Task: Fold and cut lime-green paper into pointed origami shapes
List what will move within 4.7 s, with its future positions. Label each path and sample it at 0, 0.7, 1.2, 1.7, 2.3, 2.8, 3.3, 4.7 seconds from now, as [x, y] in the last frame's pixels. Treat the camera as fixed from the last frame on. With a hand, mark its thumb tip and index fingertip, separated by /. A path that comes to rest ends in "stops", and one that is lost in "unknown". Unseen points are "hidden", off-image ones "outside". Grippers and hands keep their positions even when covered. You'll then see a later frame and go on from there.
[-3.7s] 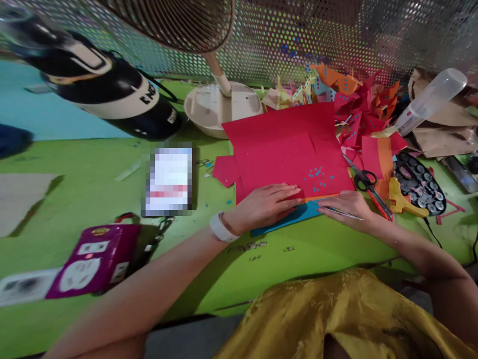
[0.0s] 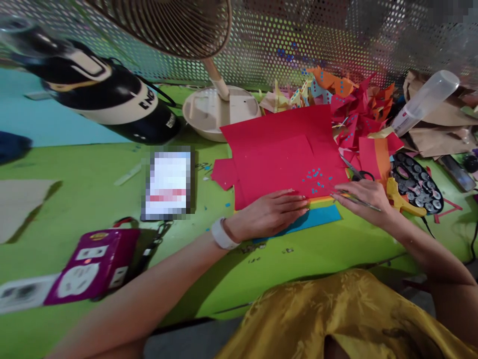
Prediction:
orange paper sheet: [320, 201] [325, 200] [320, 198] [320, 198] [320, 198] [320, 198] [320, 198] [304, 198]
slim pen: [361, 202] [378, 203] hidden hidden hidden hidden hidden hidden
left hand: [292, 220]/[309, 215] [293, 209]/[303, 199] [293, 203]/[294, 182] [293, 202]/[294, 182] [293, 202]/[294, 180] [284, 194]/[292, 181] [287, 193]/[293, 181] [282, 188]/[290, 177]
right hand: [336, 197]/[334, 191] [374, 184]/[364, 177] [352, 191]/[345, 186] [347, 189]/[338, 190] [344, 179]/[335, 179] [343, 187]/[332, 183] [325, 208]/[324, 190] [325, 185]/[323, 186]

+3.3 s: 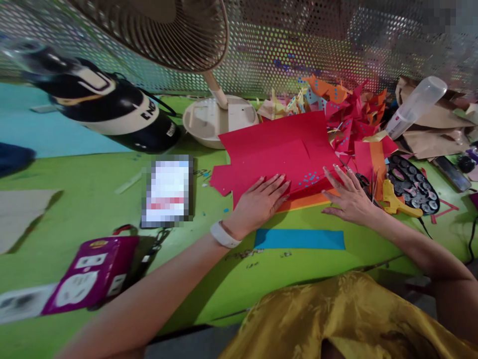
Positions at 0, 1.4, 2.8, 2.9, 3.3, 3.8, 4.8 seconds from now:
lime-green paper sheet: hidden hidden [298, 202] [298, 202] [299, 201] [298, 205] [307, 216]
orange paper sheet: [310, 201] [302, 201] [294, 207] [295, 208] [297, 206] hidden hidden
left hand: [285, 198]/[291, 185] [280, 192]/[287, 181] [276, 193]/[286, 182] [277, 193]/[287, 182] [275, 197]/[286, 182] [276, 196]/[286, 183] [286, 213]/[295, 178]
right hand: [323, 211]/[321, 193] [322, 188]/[321, 189] [318, 201]/[316, 203] [318, 204]/[315, 205] [314, 201]/[314, 203] [319, 206]/[317, 209] [328, 218]/[327, 216]

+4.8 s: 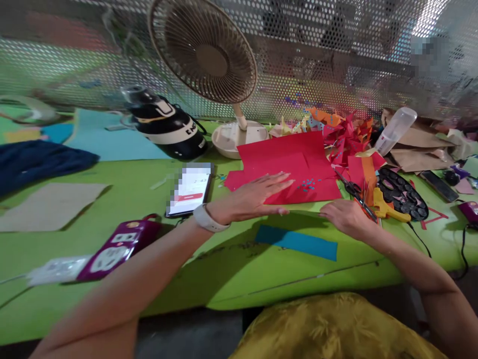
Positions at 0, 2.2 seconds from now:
lime-green paper sheet: [302, 214] [312, 231]
right hand: [321, 216]/[321, 217] [311, 290]/[307, 279]

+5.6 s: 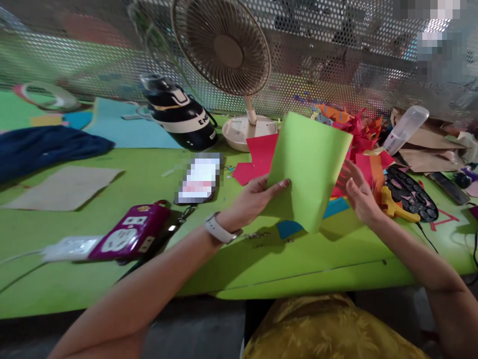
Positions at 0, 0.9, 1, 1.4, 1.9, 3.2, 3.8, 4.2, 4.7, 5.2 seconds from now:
lime-green paper sheet: [308, 170] [305, 198] [305, 198] [305, 200] [307, 199] [307, 201] [307, 200] [305, 201] [312, 194] [314, 158]
left hand: [291, 183]/[291, 182] [298, 199]/[294, 201] [298, 200]/[295, 200] [298, 200]/[295, 203] [298, 202]/[296, 205] [297, 201]/[296, 204] [295, 199]/[295, 203] [298, 196]/[294, 203] [297, 194]/[291, 199] [294, 189]/[305, 183]
right hand: [347, 180]/[341, 159] [326, 201]/[322, 193] [326, 201]/[321, 192] [326, 203]/[322, 193] [327, 206]/[326, 195] [329, 204]/[326, 195] [326, 203]/[325, 196] [328, 194]/[334, 201] [336, 186]/[341, 193] [351, 166]/[341, 167]

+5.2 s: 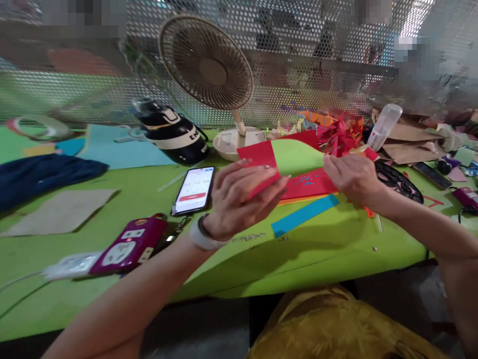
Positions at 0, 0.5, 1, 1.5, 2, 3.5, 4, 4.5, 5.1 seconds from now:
lime-green paper sheet: [297, 157] [295, 166] [293, 161] [294, 164] [295, 164] [300, 162] [278, 171] [273, 185] [258, 178]
left hand: [280, 186]/[288, 178] [301, 180]/[311, 183] [281, 174]/[285, 185] [283, 176]/[290, 182] [278, 180]/[290, 180] [268, 163]/[274, 155] [272, 173]/[271, 172] [268, 181]/[266, 179] [253, 174]/[252, 173]
right hand: [331, 160]/[324, 163] [309, 176]/[304, 178] [338, 164]/[332, 167] [313, 169]/[300, 166] [324, 174]/[316, 162] [319, 166]/[320, 169] [336, 163]/[334, 164] [358, 175]/[356, 176] [362, 188]/[366, 191]

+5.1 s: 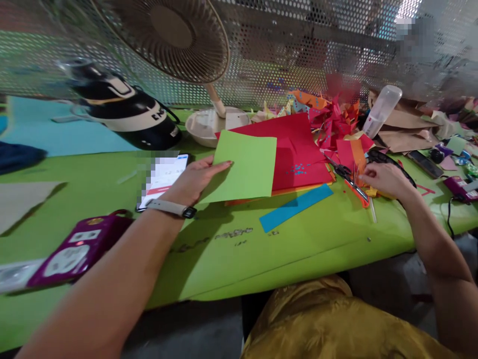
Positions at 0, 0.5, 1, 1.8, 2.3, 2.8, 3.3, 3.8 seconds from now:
lime-green paper sheet: [243, 168] [244, 169] [246, 174] [243, 174] [248, 180] [254, 178] stops
orange-handled scissors: [359, 196] [359, 196] [352, 190] [375, 190] [367, 183] [294, 166] [301, 155] [298, 156]
left hand: [236, 162]/[235, 162] [234, 166]/[235, 164] [235, 169]/[230, 155] [235, 168]/[230, 151] [238, 170]/[237, 152] [272, 194]/[263, 168] [276, 204]/[269, 170] [276, 202]/[274, 177]
right hand: [357, 178]/[361, 181] [361, 182]/[354, 182] [357, 190]/[356, 182] [379, 188]/[370, 184] [380, 181]/[369, 177] [314, 176]/[314, 172] [315, 184]/[315, 182] [318, 180]/[319, 175]

